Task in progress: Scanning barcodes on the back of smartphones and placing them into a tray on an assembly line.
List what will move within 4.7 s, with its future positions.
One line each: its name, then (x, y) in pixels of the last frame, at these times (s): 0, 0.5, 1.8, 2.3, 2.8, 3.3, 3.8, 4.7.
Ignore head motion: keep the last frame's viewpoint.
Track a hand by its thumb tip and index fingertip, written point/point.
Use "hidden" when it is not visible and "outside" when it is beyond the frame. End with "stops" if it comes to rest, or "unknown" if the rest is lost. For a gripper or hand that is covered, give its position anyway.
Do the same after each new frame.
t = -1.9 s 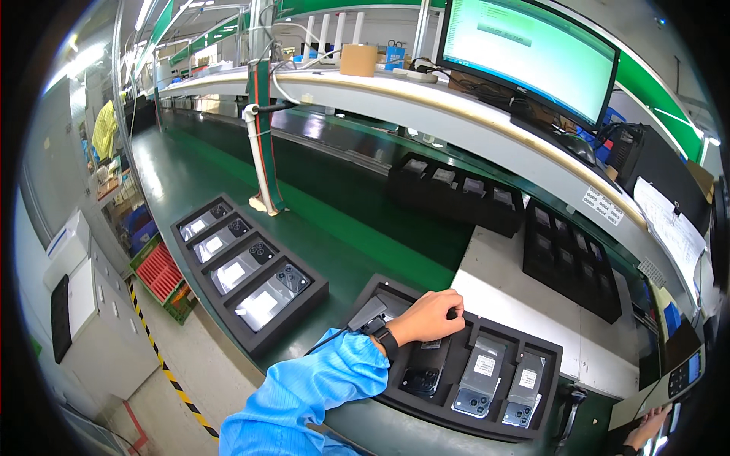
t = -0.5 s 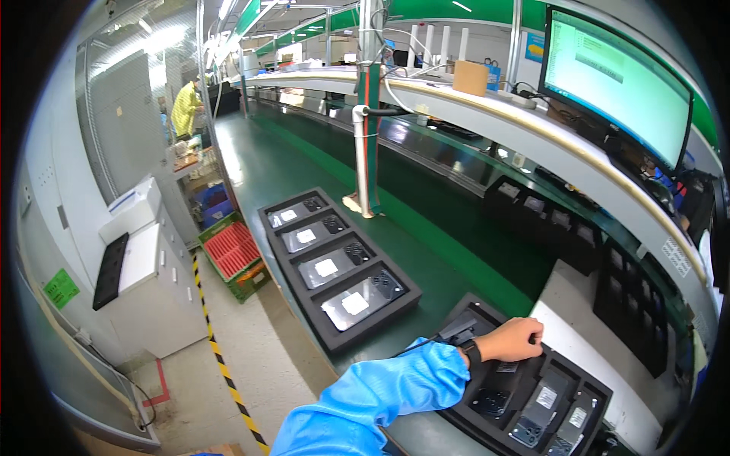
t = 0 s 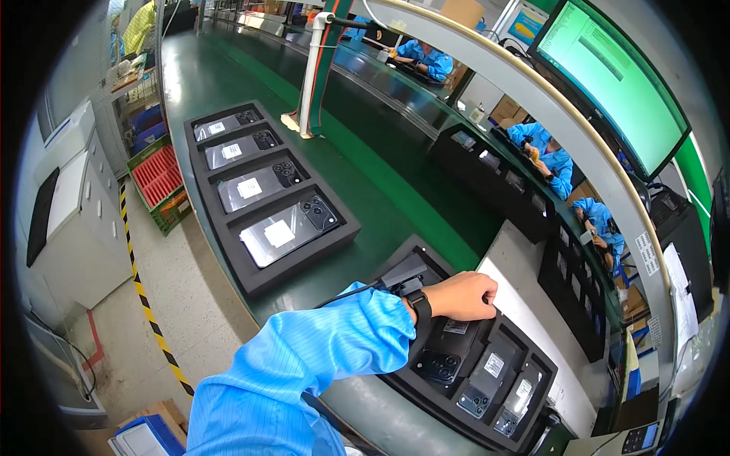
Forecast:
white barcode label: hidden (611, 442) (469, 361) (445, 363) (443, 364) (450, 365) hidden hidden
left hand: (487, 312)/(479, 303) (490, 310)/(488, 300) (491, 303)/(494, 292) (478, 304)/(483, 292) (474, 304)/(483, 291) (478, 305)/(485, 292) (485, 323)/(486, 299) (478, 326)/(484, 298)
right hand: outside (594, 448)/(597, 445) (458, 384)/(452, 391) (442, 386)/(438, 393) (441, 384)/(440, 391) (443, 386)/(448, 394) (478, 375)/(499, 339) (550, 422)/(552, 418)

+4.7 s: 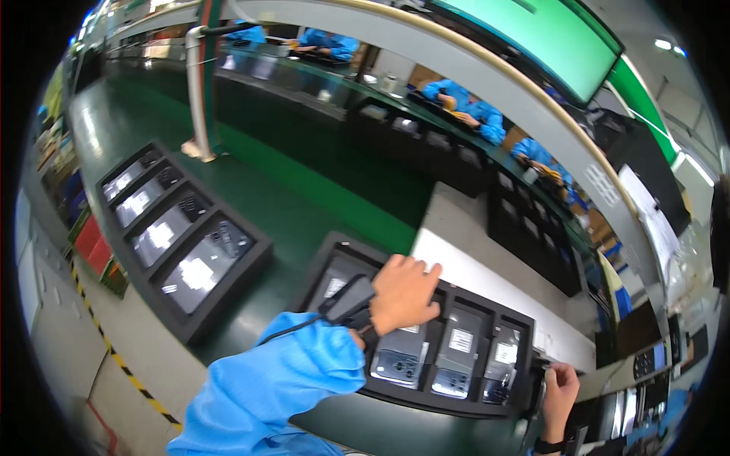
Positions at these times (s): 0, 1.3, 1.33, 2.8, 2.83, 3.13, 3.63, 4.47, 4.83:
black foam phone tray: (424, 333) (421, 337) (420, 336) (443, 353) stops
blue-gray smartphone: (339, 285) (339, 285) (339, 285) (339, 285) (339, 285) (362, 330) (340, 317) (330, 311) (328, 310)
black handheld barcode scanner: (536, 382) (415, 343) (432, 347) (539, 393) (538, 392) (539, 385) (548, 389) stops
left hand: (433, 302)/(431, 272) (291, 331)/(290, 294) (288, 330)/(287, 293) (392, 321)/(397, 270) (393, 320)/(397, 270) (389, 308)/(396, 263) (373, 294)/(387, 256) (366, 292)/(382, 255) (365, 292)/(380, 255)
right hand: (545, 374)/(547, 369) (402, 369)/(393, 352) (420, 380)/(412, 359) (530, 401)/(534, 395) (531, 399)/(535, 394) (534, 390)/(544, 383) (611, 449)/(589, 433) unknown

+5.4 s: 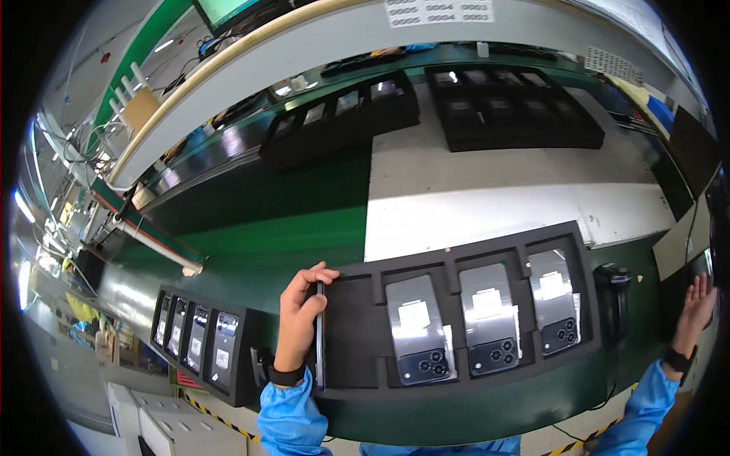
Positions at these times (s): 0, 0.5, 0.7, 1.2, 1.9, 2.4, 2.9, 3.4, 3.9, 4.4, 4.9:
blue-gray smartphone: (319, 336) (317, 335) (318, 335) (319, 341) (326, 347) (370, 119) (343, 141) (340, 137) (341, 135) (340, 151) (338, 135)
white barcode label: (700, 269) (683, 272) (678, 273) (345, 360) (360, 354) stops
left hand: (321, 301)/(329, 283) (308, 290)/(321, 281) (314, 292)/(326, 279) (328, 287)/(329, 277) (319, 287)/(326, 268) (346, 169)/(338, 155) (346, 154)/(345, 152) stops

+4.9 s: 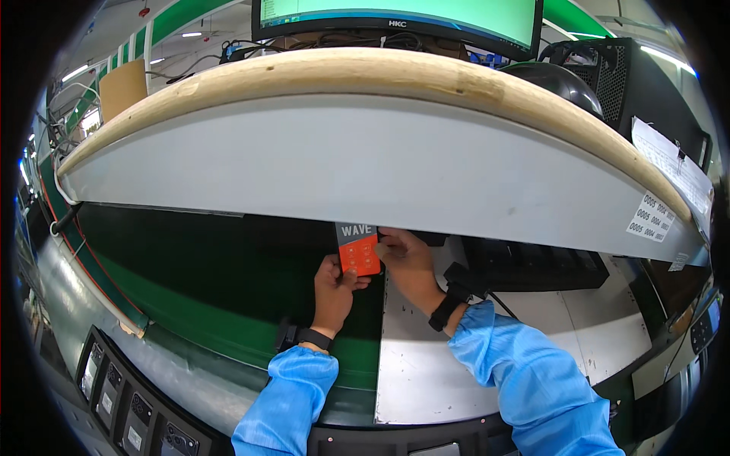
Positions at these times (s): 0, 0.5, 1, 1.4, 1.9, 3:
black foam phone tray: (416, 439) (416, 439) (416, 439) (416, 439) (453, 444) (527, 242)
blue-gray smartphone: (357, 239) (367, 335) outside stops
left hand: (354, 266)/(352, 260) (341, 371)/(343, 357) outside outside outside outside
right hand: (376, 248)/(381, 232) (376, 344)/(371, 332) outside outside (605, 441)/(593, 428) (575, 246)/(569, 245)

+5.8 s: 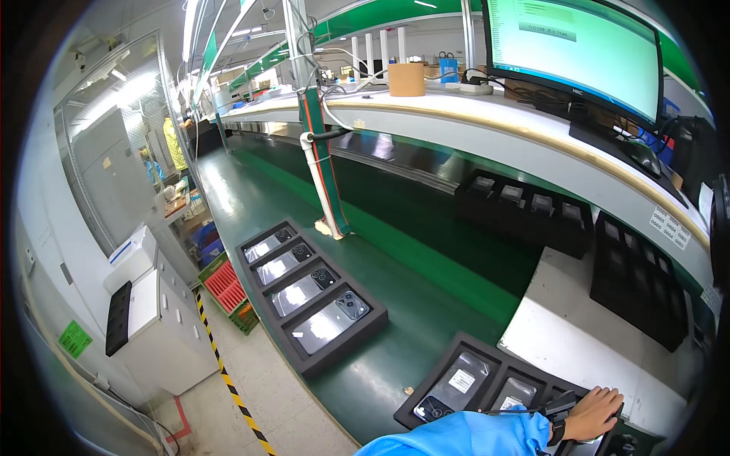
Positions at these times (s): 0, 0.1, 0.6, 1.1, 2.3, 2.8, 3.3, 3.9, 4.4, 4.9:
blue-gray smartphone: outside outside outside (561, 453) (568, 446) (574, 449) (578, 453) (588, 438) stops
black handheld barcode scanner: (622, 446) (623, 446) (620, 452) (616, 452) (618, 455) (618, 455) (618, 455) outside outside outside
left hand: (609, 421)/(616, 399) (608, 421)/(615, 400) (608, 421)/(612, 405) (602, 411)/(599, 407) (598, 407)/(595, 403) (606, 409)/(600, 406) (605, 416)/(604, 408) (572, 406)/(580, 394) (562, 417)/(576, 404) (564, 417)/(575, 402)
right hand: (614, 453)/(626, 452) (614, 452)/(626, 451) (611, 455)/(622, 455) outside unknown

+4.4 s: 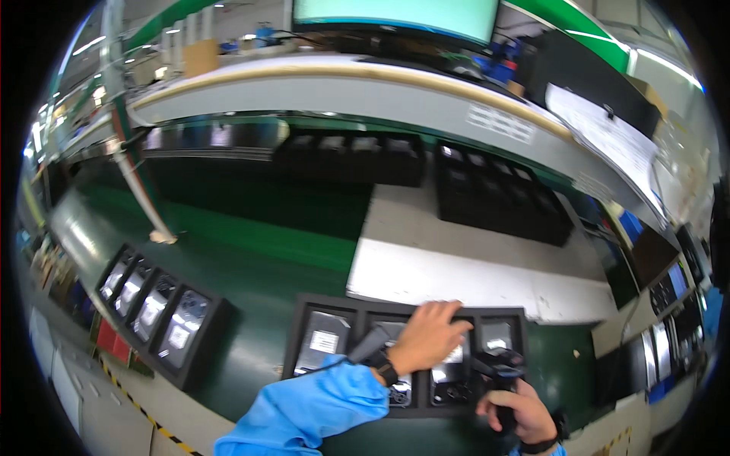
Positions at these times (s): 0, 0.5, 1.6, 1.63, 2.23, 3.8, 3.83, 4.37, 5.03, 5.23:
blue-gray smartphone: (451, 370) (451, 370) (443, 357) (442, 358) (443, 373) (442, 366) stops
black handheld barcode scanner: (500, 380) (497, 376) (547, 345) stops
white barcode label: hidden hidden hidden hidden hidden (669, 336) (669, 336) (671, 338) (496, 361) (464, 374)
left hand: (460, 341)/(468, 324) (462, 340)/(467, 322) (460, 323)/(450, 313) (459, 321)/(448, 311) (459, 320)/(450, 313) (460, 327)/(451, 320) (460, 327)/(452, 319) (462, 325)/(452, 319) (448, 322)/(442, 317) (450, 321)/(444, 316)
right hand: (491, 397)/(482, 397) (488, 390)/(482, 408) (541, 358)/(551, 352) (541, 358)/(550, 353) (545, 353)/(555, 348) (600, 346)/(621, 336) (618, 342)/(631, 337) (670, 321)/(661, 322) (487, 387)/(486, 392) (448, 405)/(454, 410)

